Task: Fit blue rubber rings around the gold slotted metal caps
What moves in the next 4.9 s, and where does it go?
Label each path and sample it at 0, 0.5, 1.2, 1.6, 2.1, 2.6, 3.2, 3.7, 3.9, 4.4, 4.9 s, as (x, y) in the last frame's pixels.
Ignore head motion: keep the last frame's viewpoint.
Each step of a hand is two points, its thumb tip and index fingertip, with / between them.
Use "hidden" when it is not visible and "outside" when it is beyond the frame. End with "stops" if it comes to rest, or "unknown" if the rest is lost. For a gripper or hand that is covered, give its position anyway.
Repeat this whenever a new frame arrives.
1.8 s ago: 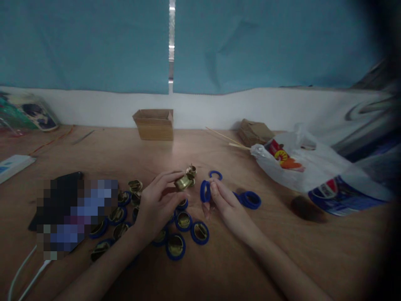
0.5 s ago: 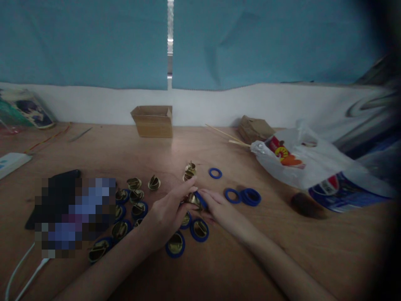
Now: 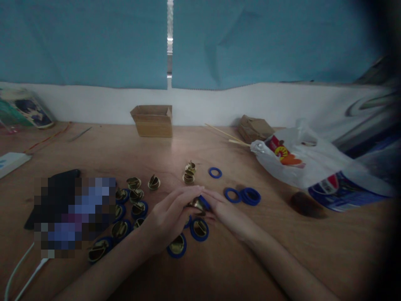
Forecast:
gold slotted metal cap: (197, 204) (200, 206) (200, 209) (195, 204) (188, 199) (186, 200) (185, 197) (186, 197) (187, 198) (195, 192) (197, 191)
blue rubber ring: (204, 203) (205, 204) (203, 204) (195, 198) (188, 196) (186, 199) (185, 200) (186, 201) (187, 202) (195, 190) (197, 190)
left hand: (195, 208)/(204, 191) (195, 208)/(200, 186) (199, 211)/(205, 195) (195, 208)/(191, 196) (190, 198)/(185, 194) (191, 201)/(181, 195) (194, 202)/(179, 196) (195, 203)/(181, 198) (196, 204)/(182, 200) (192, 199)/(187, 187) (189, 197)/(188, 199)
right hand: (193, 190)/(191, 204) (192, 192)/(185, 198) (193, 195)/(190, 205) (194, 189)/(191, 201) (197, 190)/(183, 209) (194, 195)/(192, 201) (197, 204)/(196, 201) (198, 203)/(195, 201) (198, 202)/(195, 200) (202, 188)/(201, 189) (202, 185)/(203, 189)

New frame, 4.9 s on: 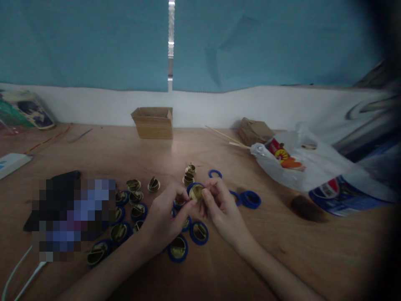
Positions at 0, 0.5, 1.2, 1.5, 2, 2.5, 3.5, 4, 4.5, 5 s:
gold slotted metal cap: (197, 193) (197, 193) (196, 196) (196, 196) (195, 196) (193, 202) (193, 185) (182, 189) stops
blue rubber ring: (197, 192) (197, 192) (196, 195) (196, 195) (195, 195) (193, 200) (193, 188) (182, 189) stops
left hand: (189, 200)/(188, 201) (190, 202)/(188, 196) (186, 203)/(188, 203) (186, 203)/(188, 202) (186, 201)/(187, 202) (187, 200)/(185, 211) (190, 193)/(192, 181) (192, 199)/(183, 180) stops
right hand: (202, 188)/(203, 192) (202, 187)/(203, 191) (202, 190)/(203, 194) (202, 191)/(202, 194) (199, 191)/(198, 190) (198, 197)/(196, 197) (201, 194)/(193, 184) (222, 177)/(220, 174) (205, 207)/(205, 196) (203, 205)/(205, 198)

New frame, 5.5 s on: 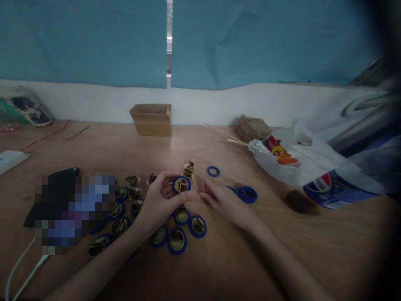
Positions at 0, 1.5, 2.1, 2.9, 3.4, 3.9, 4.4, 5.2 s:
thin metal pin: hidden hidden hidden hidden hidden hidden (202, 203) (203, 185)
left hand: (192, 193)/(182, 177) (193, 192)/(182, 178) (193, 192)/(182, 178) (193, 192)/(182, 179) (192, 192)/(182, 178) (193, 192)/(183, 179) (193, 192)/(182, 177) (186, 178)/(187, 185)
right hand: (203, 195)/(203, 194) (202, 196)/(202, 193) (202, 196)/(203, 194) (201, 196)/(203, 195) (201, 196)/(204, 196) (202, 197)/(205, 197) (201, 195)/(205, 197) (204, 183)/(205, 186)

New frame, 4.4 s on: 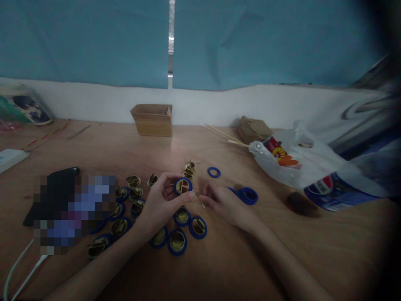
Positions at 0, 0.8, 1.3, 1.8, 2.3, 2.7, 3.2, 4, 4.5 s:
gold slotted metal cap: (183, 186) (181, 184) (181, 182) (176, 180) (190, 188) (192, 194) (191, 195) (192, 196) (190, 192)
blue rubber ring: (183, 186) (186, 187) (183, 184) (176, 180) (191, 188) (194, 194) (193, 195) (194, 196) (188, 192)
thin metal pin: (202, 204) (204, 186) (205, 185) (207, 180) hidden hidden hidden hidden hidden
left hand: (194, 193)/(183, 178) (187, 179)/(188, 186) (182, 175)/(188, 186) (167, 171)/(177, 186) (194, 195)/(193, 179) (200, 206)/(201, 182) (201, 208)/(199, 183) (199, 208)/(198, 186) (189, 188)/(193, 181)
right hand: (202, 196)/(205, 198) (205, 184)/(206, 187) (206, 185)/(208, 190) (209, 178)/(212, 188) (212, 181)/(213, 190) (204, 189)/(203, 195) (200, 192)/(199, 195) (196, 190)/(197, 196) (196, 189)/(197, 200)

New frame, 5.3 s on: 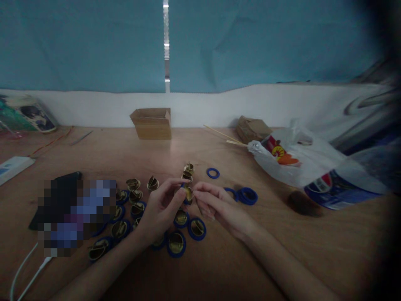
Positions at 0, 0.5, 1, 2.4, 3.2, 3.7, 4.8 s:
gold slotted metal cap: (187, 194) (184, 191) (186, 198) (211, 213) (212, 221) stops
blue rubber ring: (187, 194) (186, 191) (190, 197) (211, 215) (212, 222) stops
gold slotted metal cap: (152, 183) (152, 183) (152, 183) (152, 183) (165, 179) (183, 196) (181, 192)
left hand: (186, 189)/(190, 184) (190, 197)/(190, 182) (197, 210)/(193, 183) (174, 189)/(177, 177) (169, 182)/(169, 178) (188, 202)/(191, 188) (185, 195)/(186, 184)
right hand: (192, 192)/(194, 198) (193, 192)/(196, 191) (192, 198)/(192, 194) (211, 208)/(221, 207) (206, 194)/(207, 193) (206, 203)/(207, 196) (205, 205)/(204, 200)

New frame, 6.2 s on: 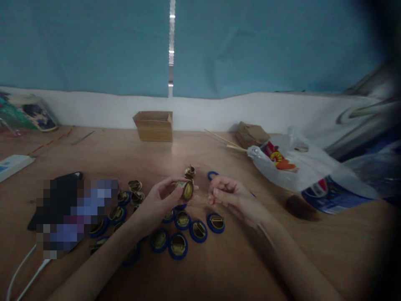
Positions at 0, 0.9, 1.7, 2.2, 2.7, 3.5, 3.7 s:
gold slotted metal cap: (187, 191) (187, 194) (185, 192) (188, 192) (190, 197) (193, 199) (193, 199)
left hand: (185, 185)/(190, 184) (183, 184)/(192, 189) (178, 178)/(194, 193) (185, 187)/(190, 193) (191, 188)/(190, 200) (195, 191)/(192, 199) (195, 190)/(191, 199)
right hand: (211, 191)/(212, 192) (214, 197)/(208, 196) (208, 199)/(203, 202) (211, 193)/(207, 197) (202, 200)/(204, 201) (198, 208)/(202, 207) (197, 210)/(201, 207)

